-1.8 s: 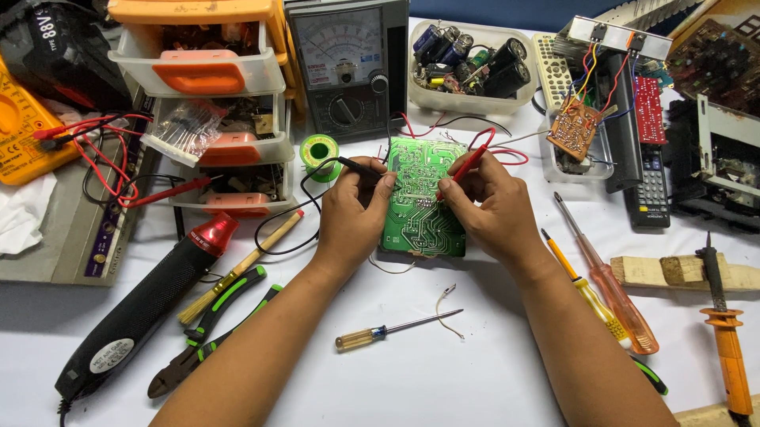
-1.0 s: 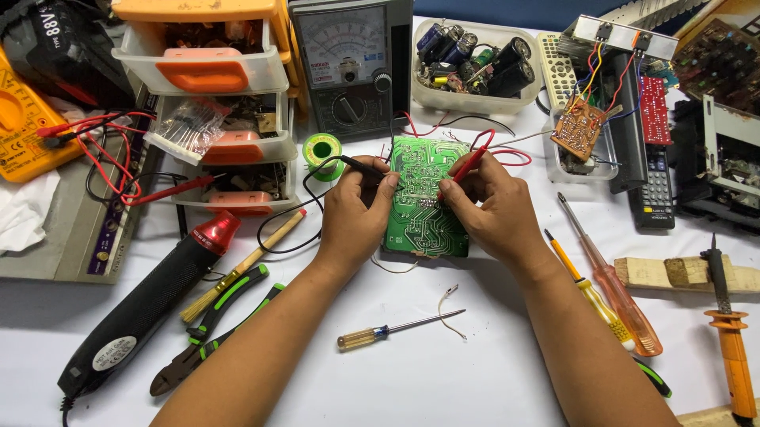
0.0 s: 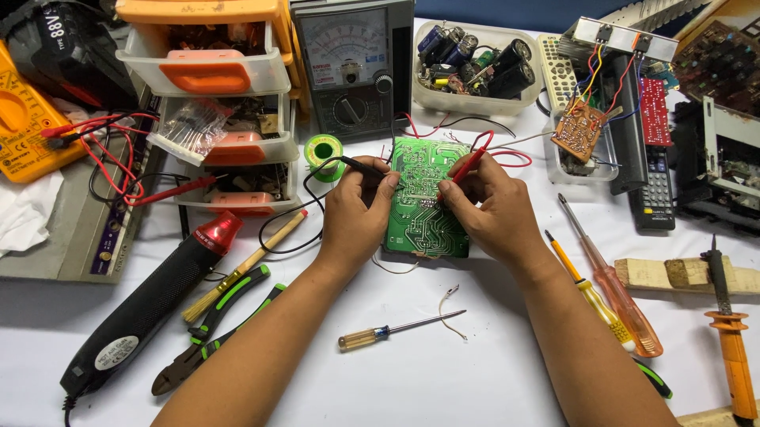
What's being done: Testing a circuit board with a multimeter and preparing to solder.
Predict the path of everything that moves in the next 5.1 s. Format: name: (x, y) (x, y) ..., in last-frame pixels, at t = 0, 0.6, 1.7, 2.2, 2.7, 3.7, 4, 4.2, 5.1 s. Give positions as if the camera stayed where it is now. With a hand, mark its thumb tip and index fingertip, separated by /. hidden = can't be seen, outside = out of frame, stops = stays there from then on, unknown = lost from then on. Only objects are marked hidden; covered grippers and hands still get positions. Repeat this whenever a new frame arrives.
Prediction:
red multimeter probe: (468, 166) (454, 179) (451, 181) (461, 172) (507, 173) (523, 203) (522, 203) (522, 203) (515, 206)
black multimeter probe: (363, 167) (364, 168) (364, 169) (365, 169) (367, 169) (323, 163) (326, 168) (338, 178) (339, 190)
left hand: (389, 174)/(384, 173) (389, 173)/(384, 172) (390, 174)/(384, 173) (390, 174)/(385, 173) (390, 175)/(385, 172) (346, 174)/(342, 164) (365, 188)/(347, 182) (367, 196)/(356, 194) (372, 190)/(391, 162)
right hand: (444, 185)/(451, 174) (437, 199)/(441, 188) (436, 200)/(436, 188) (443, 189)/(447, 176) (487, 183)/(494, 171) (508, 203)/(508, 191) (507, 206)/(505, 193) (505, 206)/(505, 194) (499, 207)/(499, 195)

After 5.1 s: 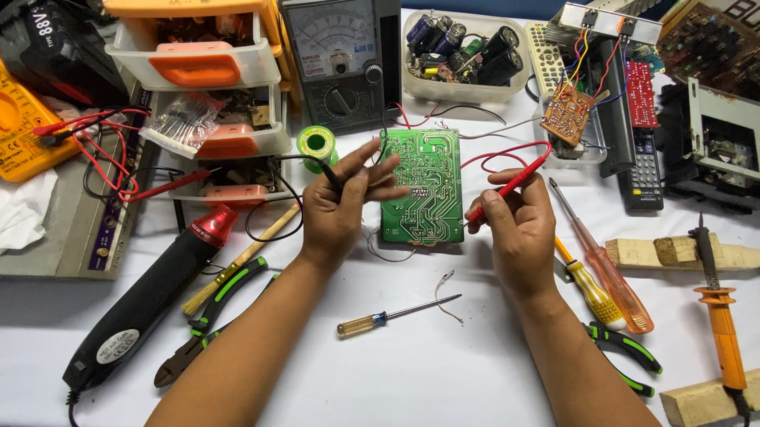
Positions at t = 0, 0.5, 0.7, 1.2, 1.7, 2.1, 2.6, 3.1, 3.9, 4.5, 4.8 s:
black multimeter probe: (332, 179) (335, 190) (323, 186) (315, 180) (339, 182) (357, 165) (363, 157) (365, 157) (371, 159) stops
left hand: (365, 179)/(383, 151) (362, 191)/(397, 184) (352, 187)/(388, 168) (347, 184)/(371, 154) (351, 163)/(375, 153) (348, 167)/(352, 151) (380, 163)/(380, 159) (380, 162)/(381, 159) (384, 166)/(386, 161) stops
right hand: (490, 192)/(491, 180) (489, 193)/(489, 181) (495, 191)/(496, 179) (505, 186)/(508, 174) (500, 183)/(502, 172) (493, 184)/(494, 172) (488, 183)/(490, 171) (486, 183)/(487, 172) (483, 186)/(482, 174) stops

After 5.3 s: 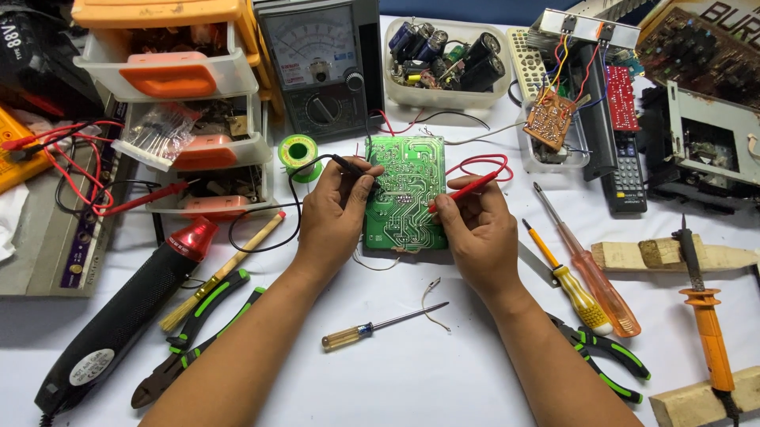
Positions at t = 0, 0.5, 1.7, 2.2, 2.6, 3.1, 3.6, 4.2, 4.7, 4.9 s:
red multimeter probe: (464, 191) (447, 196) (444, 198) (444, 198) (444, 198) (444, 198) (449, 196) (443, 200) stops
right hand: (443, 200)/(449, 188) (428, 204)/(435, 192) (426, 207)/(433, 193) (428, 209)/(433, 194) (426, 208)/(431, 193) (427, 208)/(432, 194) (431, 208)/(435, 193) (426, 212)/(430, 197) stops

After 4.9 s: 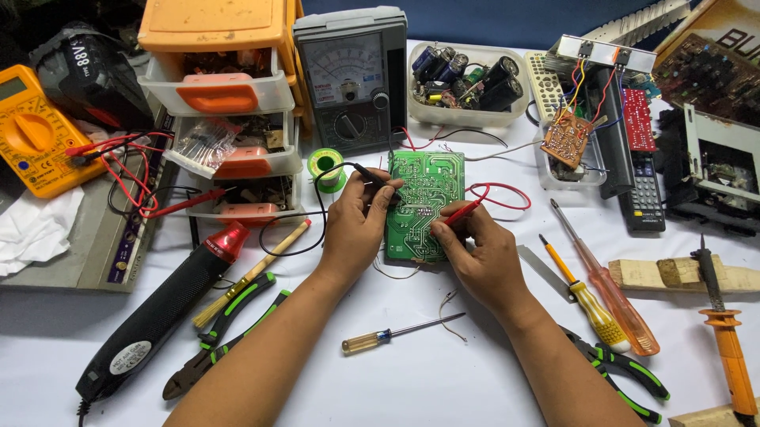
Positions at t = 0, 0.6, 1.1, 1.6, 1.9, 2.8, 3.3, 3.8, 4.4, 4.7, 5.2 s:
red multimeter probe: (458, 213) (454, 217) (453, 217) (453, 216) (452, 217) (454, 216) (477, 204) (469, 209) (456, 220) stops
right hand: (440, 224)/(444, 210) (436, 225)/(440, 212) (434, 224)/(438, 210) (433, 225)/(438, 210) (433, 225)/(437, 210) (437, 224)/(441, 210) (457, 207)/(459, 197) (449, 215)/(453, 203) (437, 229)/(441, 215) stops

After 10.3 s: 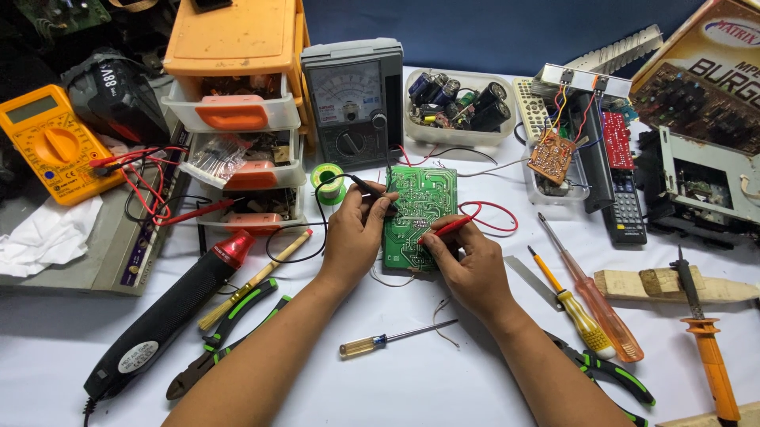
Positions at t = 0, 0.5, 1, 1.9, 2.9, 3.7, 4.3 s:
red multimeter probe: (446, 229) (447, 227) (447, 229) (471, 216) (440, 219) (441, 219) (485, 137)
right hand: (429, 237)/(432, 227) (429, 236)/(432, 226) (429, 236)/(432, 227) (452, 221)/(455, 211) (424, 227)/(425, 217) (422, 223)/(425, 216) (467, 141)/(469, 134)

